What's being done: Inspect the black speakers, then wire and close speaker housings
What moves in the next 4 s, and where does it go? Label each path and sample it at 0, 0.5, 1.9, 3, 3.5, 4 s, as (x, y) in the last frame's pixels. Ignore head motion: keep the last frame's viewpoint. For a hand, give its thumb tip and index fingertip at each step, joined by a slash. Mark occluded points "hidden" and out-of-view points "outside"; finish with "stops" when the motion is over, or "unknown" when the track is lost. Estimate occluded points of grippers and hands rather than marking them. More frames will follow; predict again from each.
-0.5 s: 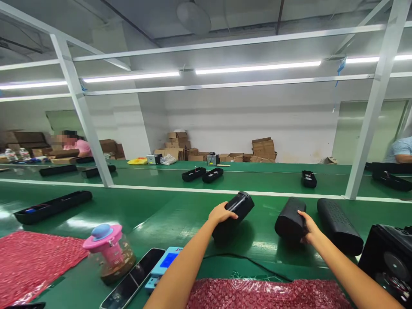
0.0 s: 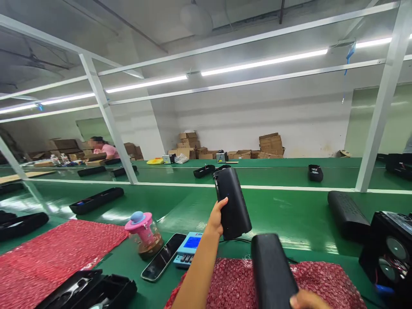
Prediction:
black portable speaker: (232, 203) (221, 209) (268, 221) (272, 209) (260, 218) (258, 220)
black portable speaker: (274, 275) (241, 303) stops
left hand: (230, 197)/(234, 200) (210, 207)/(219, 203) (270, 251)/(245, 202) (269, 265)/(228, 203) (262, 255)/(232, 202) unknown
right hand: (286, 282)/(280, 290) (277, 286)/(274, 263) (256, 231)/(270, 193) (263, 248)/(271, 212) (257, 231)/(261, 204) (254, 229)/(261, 202)

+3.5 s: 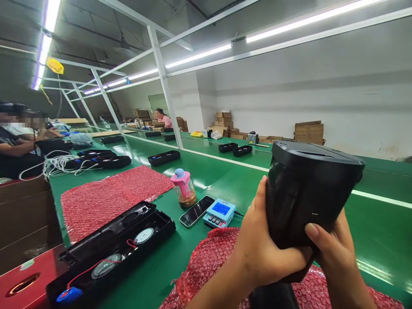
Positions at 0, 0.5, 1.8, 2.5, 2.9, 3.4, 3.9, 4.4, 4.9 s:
black portable speaker: (308, 206) (305, 208) (300, 210) stops
right hand: (305, 221)/(313, 189) (304, 217)/(312, 187) (302, 211)/(309, 184) stops

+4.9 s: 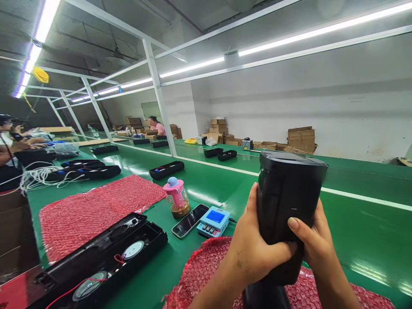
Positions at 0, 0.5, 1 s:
left hand: (292, 245)/(254, 183) (292, 244)/(253, 183) (293, 238)/(265, 182)

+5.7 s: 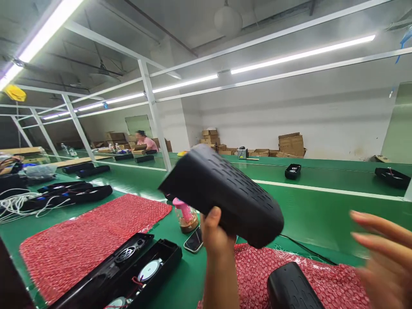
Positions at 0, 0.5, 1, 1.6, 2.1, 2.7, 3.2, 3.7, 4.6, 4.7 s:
black portable speaker: (222, 196) (307, 213) (313, 209) (312, 210) (315, 207) (310, 189) (310, 203) (309, 209) (312, 204) (309, 201)
left hand: (212, 203)/(211, 186) (301, 212)/(280, 196) (296, 205)/(278, 195) (300, 212)/(280, 194) (291, 208)/(280, 192) (255, 194)/(252, 182) (197, 205)/(206, 194) (199, 202)/(206, 194) (239, 188)/(237, 184) (247, 187)/(243, 183)

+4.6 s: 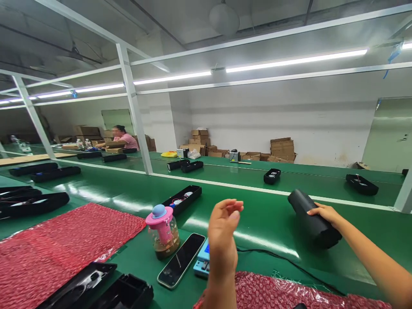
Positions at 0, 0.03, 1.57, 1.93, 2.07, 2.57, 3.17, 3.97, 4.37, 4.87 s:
black portable speaker: (313, 219) (310, 216) (283, 215) (323, 227) stops
black portable speaker: (300, 306) (300, 306) (300, 306) (300, 306) (300, 306) outside (321, 268) (308, 282) (298, 272) (301, 276)
left hand: (237, 212)/(233, 203) (247, 209)/(239, 200) (268, 214)/(257, 205) (274, 258)/(265, 241) unknown
right hand: (308, 207)/(310, 204) (306, 207)/(308, 203) (277, 248)/(280, 254) (278, 249)/(280, 254) (274, 256)/(278, 266) (311, 301)/(296, 283) (340, 287)/(307, 225) (323, 285)/(295, 229) (303, 281)/(301, 227) (307, 282)/(298, 227)

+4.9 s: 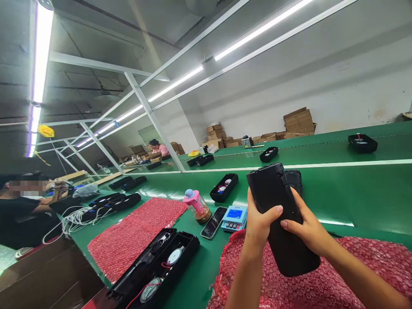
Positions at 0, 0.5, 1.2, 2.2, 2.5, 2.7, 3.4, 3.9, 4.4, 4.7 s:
left hand: (282, 207)/(262, 183) (282, 208)/(264, 184) (263, 191)/(260, 181) (264, 194)/(258, 178) (277, 204)/(260, 180) (280, 205)/(261, 181) (281, 203)/(268, 190) (280, 203)/(270, 192) (282, 208)/(269, 191) (282, 212)/(269, 191)

